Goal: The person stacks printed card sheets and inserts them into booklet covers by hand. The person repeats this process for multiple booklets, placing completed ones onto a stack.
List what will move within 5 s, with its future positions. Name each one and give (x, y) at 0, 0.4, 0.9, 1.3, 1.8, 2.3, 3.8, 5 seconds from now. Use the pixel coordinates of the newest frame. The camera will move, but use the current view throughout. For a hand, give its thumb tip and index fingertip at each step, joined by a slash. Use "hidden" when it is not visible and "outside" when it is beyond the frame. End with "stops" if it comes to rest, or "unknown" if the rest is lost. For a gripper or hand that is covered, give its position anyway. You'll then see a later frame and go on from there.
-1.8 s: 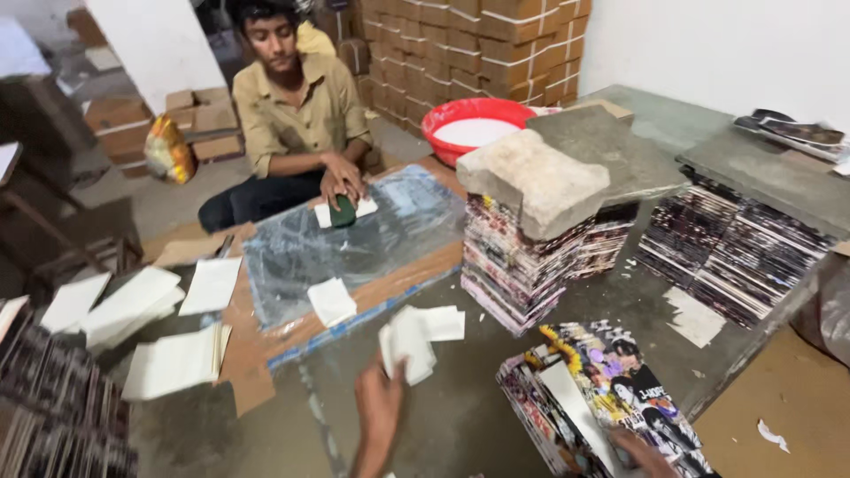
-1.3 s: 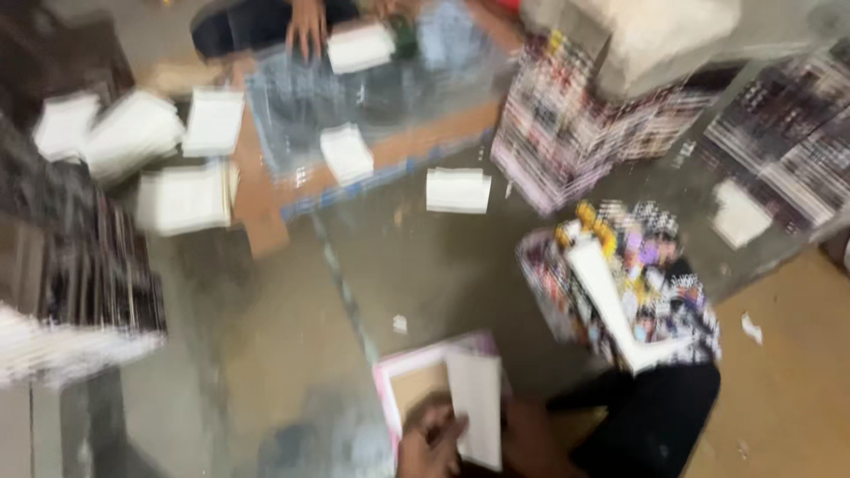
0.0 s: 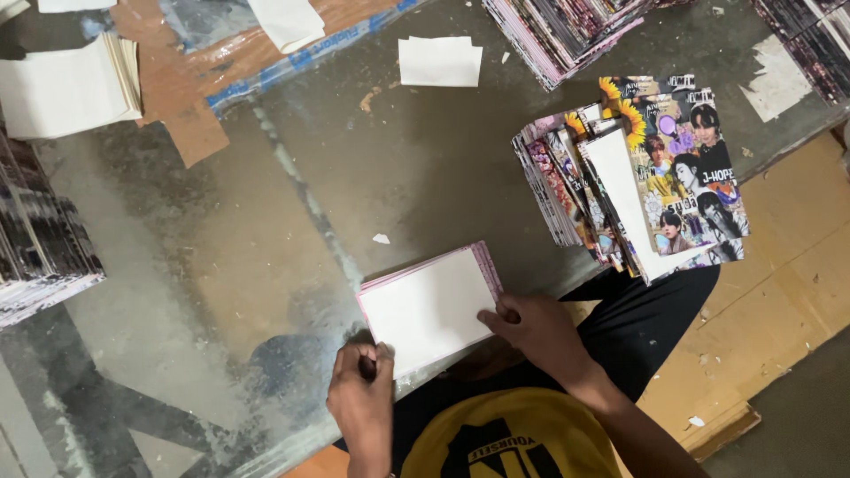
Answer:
pink-edged booklet cover: (430, 309) (433, 320) (417, 314) (630, 204) (623, 204) stops
booklet cover with anime couple print: hidden hidden hidden (398, 315) (398, 315) (398, 315) (431, 322) (414, 317)
white paper sheet: (429, 311) (433, 321) (419, 315) (640, 205) (657, 195) stops
white paper sheet: (440, 62) (440, 62) (440, 62) (440, 62) (445, 65) (480, 291) (431, 324) (428, 324)
left hand: (385, 350)/(373, 354) (436, 324)/(413, 280) (400, 345)/(342, 311) (423, 251)/(374, 193) (438, 84)/(420, 68) (445, 320)/(444, 298) (383, 348)/(372, 361) (396, 347)/(331, 307)
right hand: (482, 315)/(508, 329) (483, 321)/(515, 310) (449, 289)/(468, 235) (674, 236)/(708, 209) (648, 315)/(661, 283) (491, 302)/(490, 308) (493, 326)/(511, 346) (471, 318)/(488, 254)

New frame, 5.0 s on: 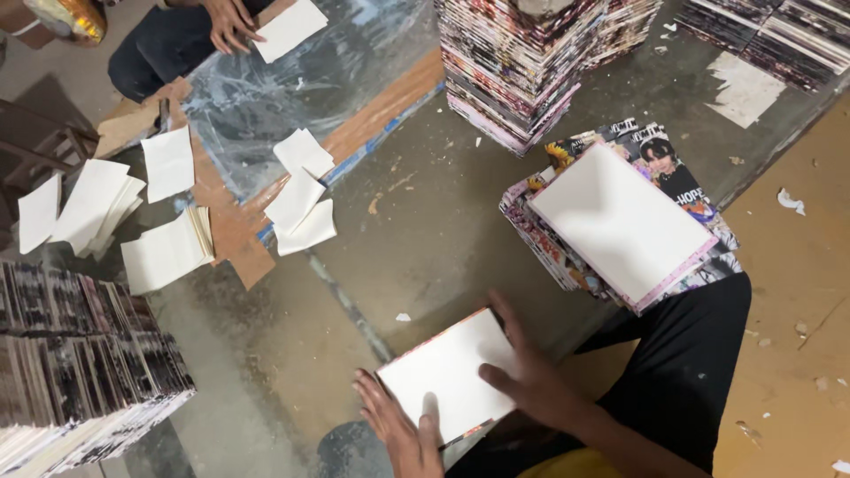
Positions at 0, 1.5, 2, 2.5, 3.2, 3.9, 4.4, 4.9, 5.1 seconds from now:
booklet cover with anime couple print: (449, 376) (615, 218) stops
pink-edged booklet cover: hidden (459, 372) (460, 373) (464, 379) (545, 293) (590, 211) stops
pink "Keep smiling" booklet cover: hidden hidden hidden hidden (437, 371) (437, 371) (454, 375) (451, 379) (473, 385)
white paper sheet: (294, 200) (453, 370) (456, 372) (464, 378) (541, 291) (590, 211) stops
white paper sheet: (308, 230) (308, 230) (308, 230) (308, 230) (308, 230) (494, 347) (468, 384) (461, 385) (484, 392)
left hand: (426, 402)/(369, 374) (421, 392)/(424, 423) (420, 385)/(409, 395) (441, 391)/(415, 358) (400, 306)/(364, 259) (465, 379)/(465, 370) (434, 410)/(434, 444) (480, 383)/(468, 357) (450, 403)/(425, 368)
right hand: (488, 366)/(495, 306) (505, 359)/(521, 376) (509, 364)/(541, 381) (477, 368)/(489, 354) (582, 299)/(620, 247) (496, 350)/(505, 356) (508, 364)/(524, 385) (515, 371)/(553, 376) (512, 366)/(539, 355)

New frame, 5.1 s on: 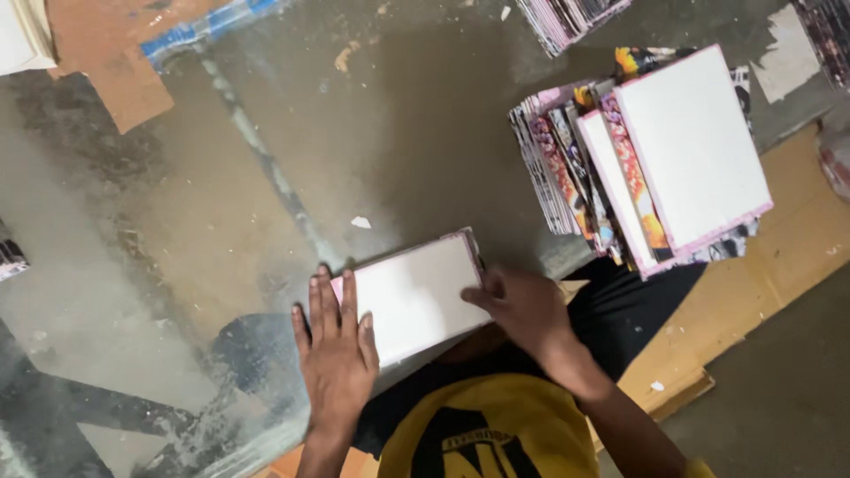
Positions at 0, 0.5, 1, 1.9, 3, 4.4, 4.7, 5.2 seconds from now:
pink "Keep smiling" booklet cover: (409, 299) (403, 282) (470, 281) (661, 151) stops
white paper sheet: (409, 300) (391, 267) (469, 286) hidden hidden hidden hidden hidden
white paper sheet: outside outside outside (337, 63) (374, 334) (379, 314) stops
left hand: (369, 308)/(348, 264) (371, 302)/(326, 254) (340, 297)/(269, 236) (352, 121)/(335, 100) (344, 333)/(342, 347) (339, 342)/(334, 358) (334, 343)/(326, 353) (335, 331)/(315, 312)
right hand: (454, 284)/(486, 277) (454, 247)/(482, 191) (529, 270)/(591, 213) (479, 178)/(478, 167) (437, 314)/(443, 321) (459, 310)/(460, 316) stops

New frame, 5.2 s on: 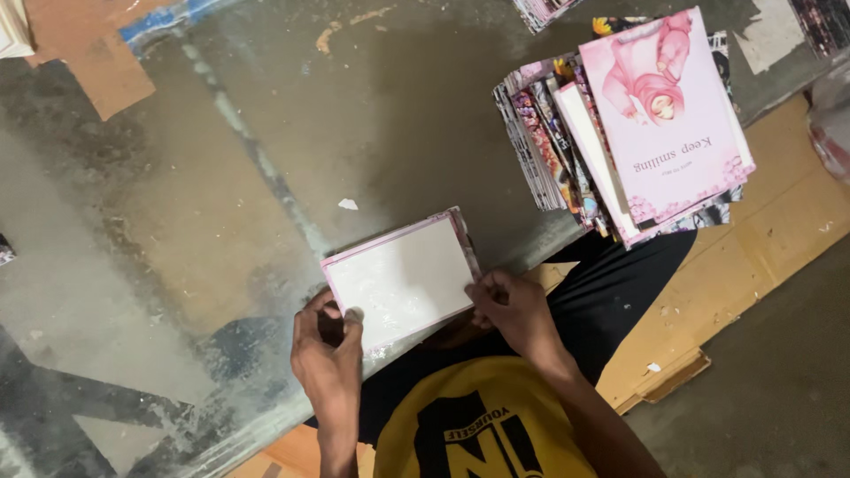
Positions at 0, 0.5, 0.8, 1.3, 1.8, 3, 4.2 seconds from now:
pink-edged booklet cover: (400, 281) (399, 275) (397, 274) (399, 269) (404, 278) (397, 291) (405, 264)
white paper sheet: (400, 284) (399, 278) (397, 277) (399, 272) (404, 279) (398, 292) (405, 266)
left hand: (354, 313)/(334, 295) (351, 310)/(327, 288) (353, 306)/(330, 286) (364, 301)/(334, 267) (372, 333)/(336, 268) (350, 338)/(311, 294) (419, 357)/(400, 310)
right hand: (470, 288)/(473, 299) (468, 287)/(472, 297) (467, 287)/(472, 293) (467, 289)/(491, 303) (470, 289)/(494, 307) (439, 304)/(440, 237) (438, 349)/(432, 288)

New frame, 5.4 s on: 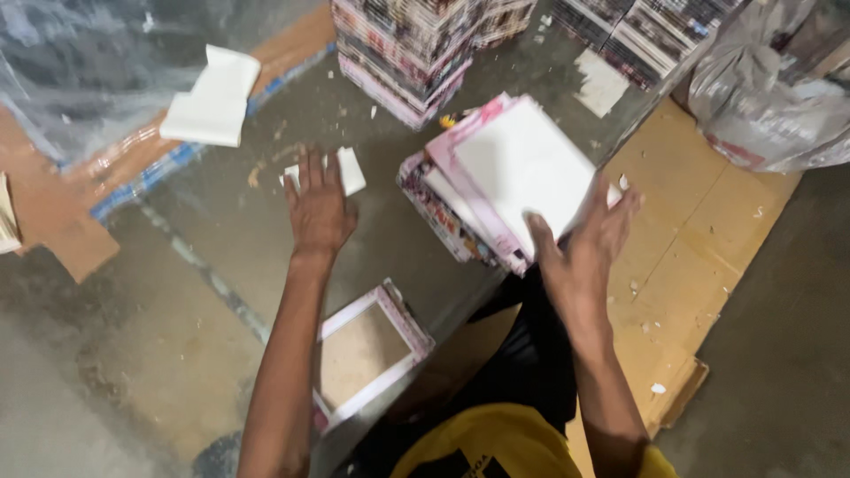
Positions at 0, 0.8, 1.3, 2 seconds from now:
white paper sheet: (325, 177) (381, 348) (347, 342) (351, 345)
left hand: (351, 208)/(331, 156) (367, 366)/(365, 346) (305, 370)/(307, 399) (306, 373)/(303, 398)
right hand: (542, 217)/(618, 168) (391, 344)/(398, 343) (400, 322)/(406, 337) (402, 322)/(413, 342)

